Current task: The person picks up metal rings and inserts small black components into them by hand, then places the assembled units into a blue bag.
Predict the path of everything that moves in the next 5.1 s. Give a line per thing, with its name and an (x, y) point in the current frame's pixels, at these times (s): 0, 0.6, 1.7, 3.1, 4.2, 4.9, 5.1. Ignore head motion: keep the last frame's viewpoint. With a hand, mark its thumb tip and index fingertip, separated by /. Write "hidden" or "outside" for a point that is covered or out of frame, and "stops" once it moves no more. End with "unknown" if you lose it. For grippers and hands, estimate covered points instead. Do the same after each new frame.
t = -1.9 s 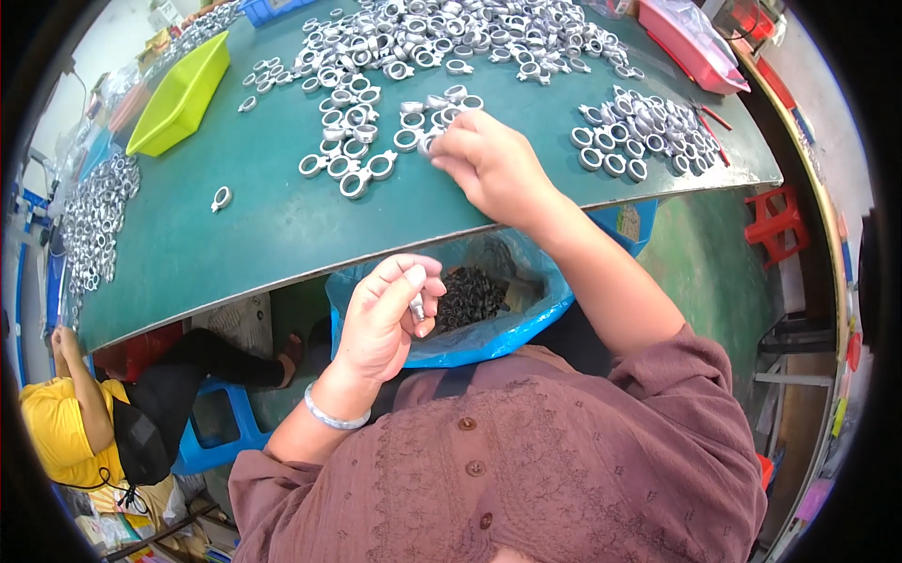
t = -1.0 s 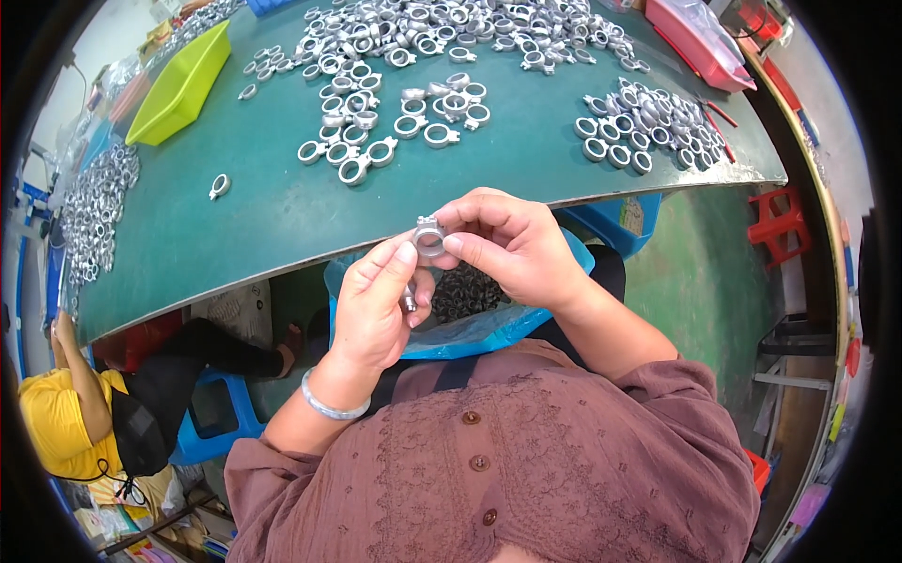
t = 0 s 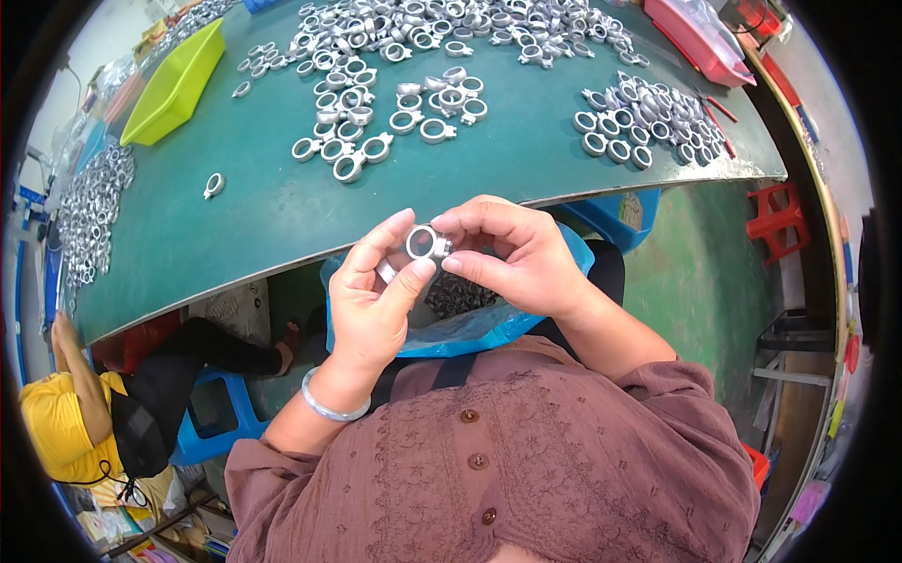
silver metal ring: (386, 272) hidden (405, 298) (404, 302) hidden hidden hidden
silver metal ring: (423, 242) hidden (416, 277) (408, 281) hidden hidden hidden
silver metal ring: (434, 129) (434, 129) (432, 248) (429, 251) (447, 274) hidden hidden
silver metal ring: (451, 97) (451, 97) (451, 97) (451, 97) (453, 97) (420, 239) (421, 244)
left hand: (428, 264)/(411, 214) (425, 270)/(410, 246) (404, 237)/(419, 236) (392, 238)/(420, 246) (438, 285)/(443, 265) (405, 246)/(431, 223) (419, 259)/(430, 228)
right hand: (451, 260)/(439, 231) (448, 163)/(442, 143) (447, 263)/(431, 210) (451, 240)/(434, 234) (463, 109)/(458, 96) (454, 262)/(443, 245) (450, 263)/(450, 233)

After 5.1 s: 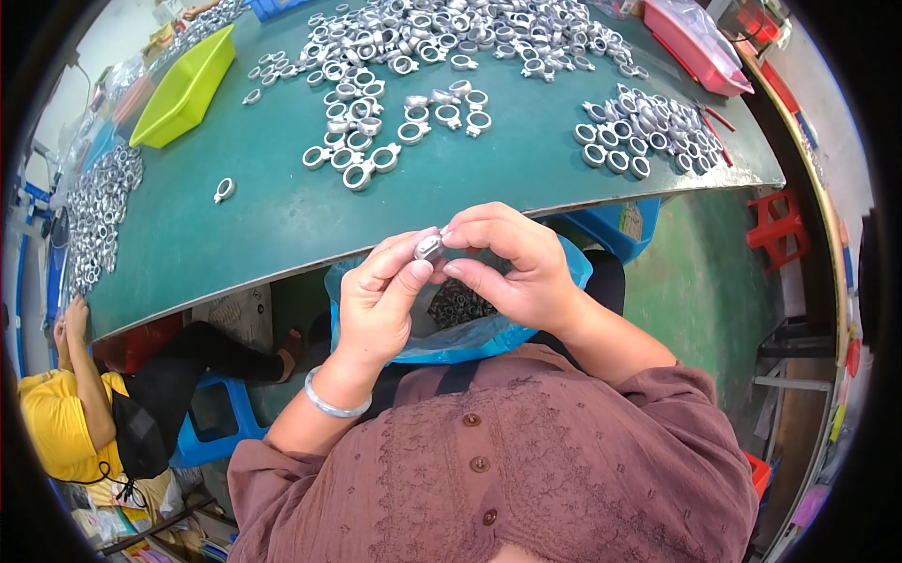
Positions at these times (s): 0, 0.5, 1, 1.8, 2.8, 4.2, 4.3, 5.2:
silver metal ring: (428, 249) (432, 251) (431, 259) (431, 268) (400, 269) (402, 280) (402, 279) hidden
silver metal ring: (479, 121) (479, 121) (479, 121) (479, 121) (424, 241) (438, 260) (438, 261) (450, 296)
left hand: (425, 265)/(435, 236) (433, 274)/(427, 233) (435, 277)/(405, 218) (443, 289)/(416, 224) (441, 259)/(420, 204) (438, 272)/(427, 227) (437, 269)/(426, 225) (456, 310)/(456, 277)
right hand: (455, 269)/(455, 240) (452, 266)/(452, 241) (455, 261)/(443, 247) (478, 231)/(470, 219) (448, 240)/(433, 244) (459, 241)/(445, 249) (459, 249)/(445, 251) (453, 112)/(452, 75)

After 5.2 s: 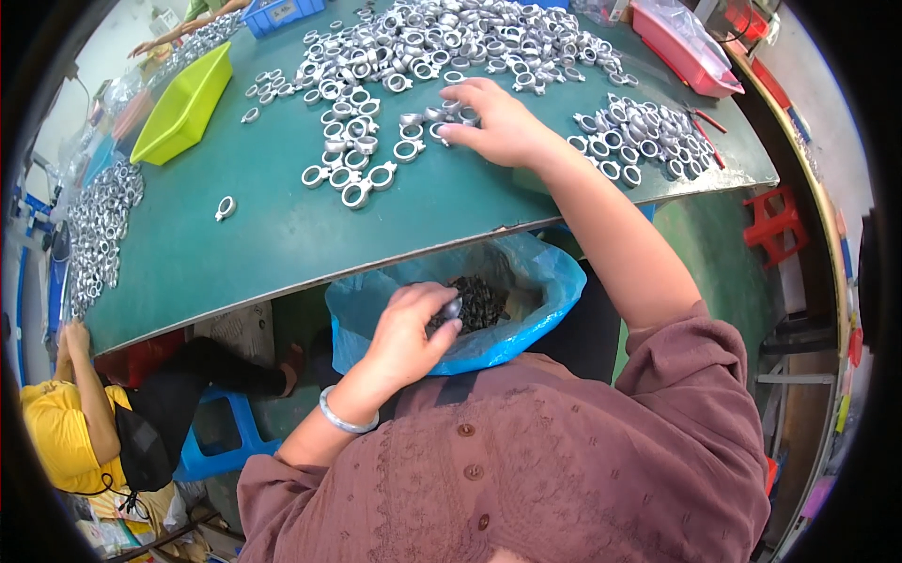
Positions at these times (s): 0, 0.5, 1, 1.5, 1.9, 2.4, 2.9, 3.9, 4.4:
silver metal ring: (469, 115) (460, 182) (443, 211) (440, 272) (434, 272) (435, 279) (438, 281) (410, 320) (415, 304)
silver metal ring: (434, 114) (441, 130) (449, 151) (449, 151) (449, 151) (449, 151) (449, 151) (450, 148) (432, 241)
silver metal ring: (452, 106) (459, 128) (466, 156) stops
silver metal ring: (441, 131) (435, 171) stops
silver metal ring: (406, 149) (399, 169) stops
left hand: (455, 323)/(454, 291) (455, 329)/(453, 293) (432, 295)/(441, 269) (416, 272)/(434, 268) (409, 270)/(435, 268) (412, 273)/(439, 271) (415, 287)/(425, 254) (410, 280)/(435, 280) (409, 250)/(439, 237)
right hand: (447, 129)/(445, 92) (453, 204)/(427, 171) (456, 230)/(453, 215) (455, 284)/(437, 229) (462, 275)/(446, 243) (453, 289)/(442, 269) (462, 276)/(451, 263) (464, 156)/(453, 145) (445, 260)/(442, 247)

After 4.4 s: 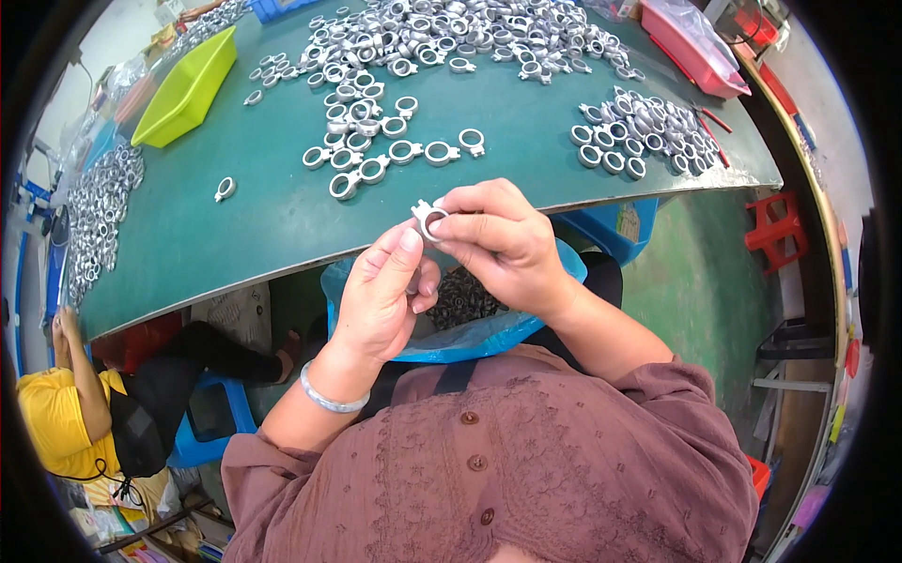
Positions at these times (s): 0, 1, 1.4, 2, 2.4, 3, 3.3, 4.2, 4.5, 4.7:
silver metal ring: (413, 286) (390, 277) (387, 285) (401, 289) hidden hidden hidden hidden hidden hidden
silver metal ring: (433, 222) (431, 250) (426, 257) (434, 260) (447, 288) hidden hidden hidden hidden hidden
silver metal ring: (471, 139) (471, 139) (471, 139) (471, 139) (465, 139) (433, 223) (429, 246) (428, 259) stops
left hand: (409, 231)/(440, 220) (432, 267)/(414, 220) (437, 275)/(402, 215) (441, 275)/(432, 240) (447, 292)/(443, 279) (447, 266)/(424, 210) (438, 267)/(427, 219) (441, 272)/(424, 228) (448, 282)/(425, 230) (443, 285)/(427, 232)
right hand: (445, 243)/(443, 229) (449, 272)/(451, 233) (451, 275)/(446, 245) (462, 260)/(448, 244) (489, 157)/(481, 148) (452, 228)/(442, 227) (451, 243)/(437, 249) (451, 249)/(435, 245) unknown

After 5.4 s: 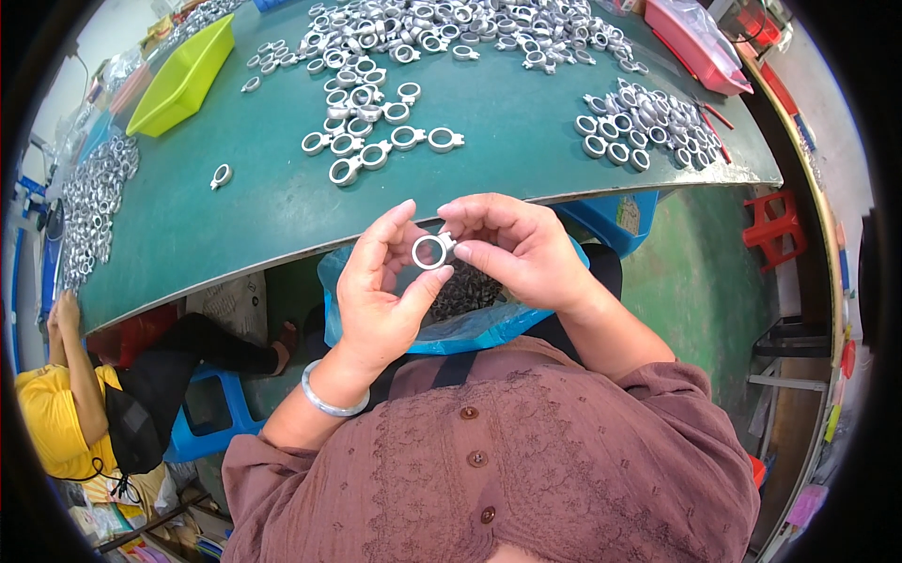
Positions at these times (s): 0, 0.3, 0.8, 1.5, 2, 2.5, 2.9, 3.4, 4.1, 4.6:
silver metal ring: (430, 252) (425, 253) (417, 252) (417, 290) (410, 289) (410, 290) (414, 288) (418, 291) (416, 288) hidden
silver metal ring: (443, 138) (443, 138) (445, 159) (425, 252) (426, 245) (430, 246) (435, 248) (439, 252) (435, 256) (432, 261)
left hand: (443, 271)/(410, 203) (445, 272)/(416, 214) (426, 261)/(429, 232) (408, 240)/(430, 244) (400, 238)/(422, 240) (396, 235)/(428, 244) (405, 242)/(430, 242) (421, 255)/(422, 230) (411, 250)/(420, 236) (433, 265)/(433, 243)
right hand: (463, 248)/(444, 215) (471, 157)/(462, 139) (468, 172)/(458, 162) (443, 258)/(440, 232) (449, 253)/(440, 231) (456, 238)/(439, 230) (458, 239)/(441, 227) (459, 240)/(443, 227) (458, 243)/(441, 229) (458, 198)/(449, 183)

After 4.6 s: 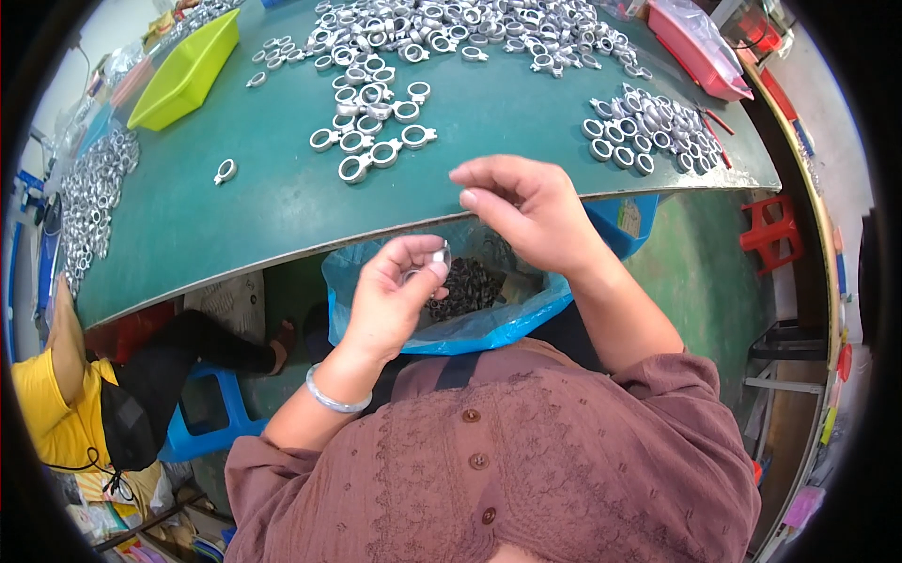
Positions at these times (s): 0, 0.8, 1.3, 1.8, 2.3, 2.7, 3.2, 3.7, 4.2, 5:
silver metal ring: (414, 135) (422, 233) (417, 246) (419, 247) (426, 247) (418, 262) (408, 280) (383, 289) (393, 298) (393, 300)
silver metal ring: (383, 153) (383, 153) (383, 153) (383, 153) (383, 153) (383, 153) (383, 152) (396, 239) (406, 254) (417, 255)
left hand: (441, 263)/(441, 242) (395, 226)/(415, 223) (403, 239)/(425, 232) (398, 240)/(417, 234) (387, 239)/(422, 236) (422, 270)/(411, 222) (383, 254)/(417, 241) (374, 237)/(397, 235) (385, 251)/(412, 251) (383, 248)/(417, 255)
right hand: (470, 197)/(460, 183) (439, 242)/(418, 205) (438, 256)/(429, 220) (440, 259)/(435, 233) (449, 234)/(438, 230) (458, 249)/(442, 234) (408, 161)/(398, 145) (415, 249)/(402, 228) (429, 265)/(414, 236) (444, 242)/(428, 227)

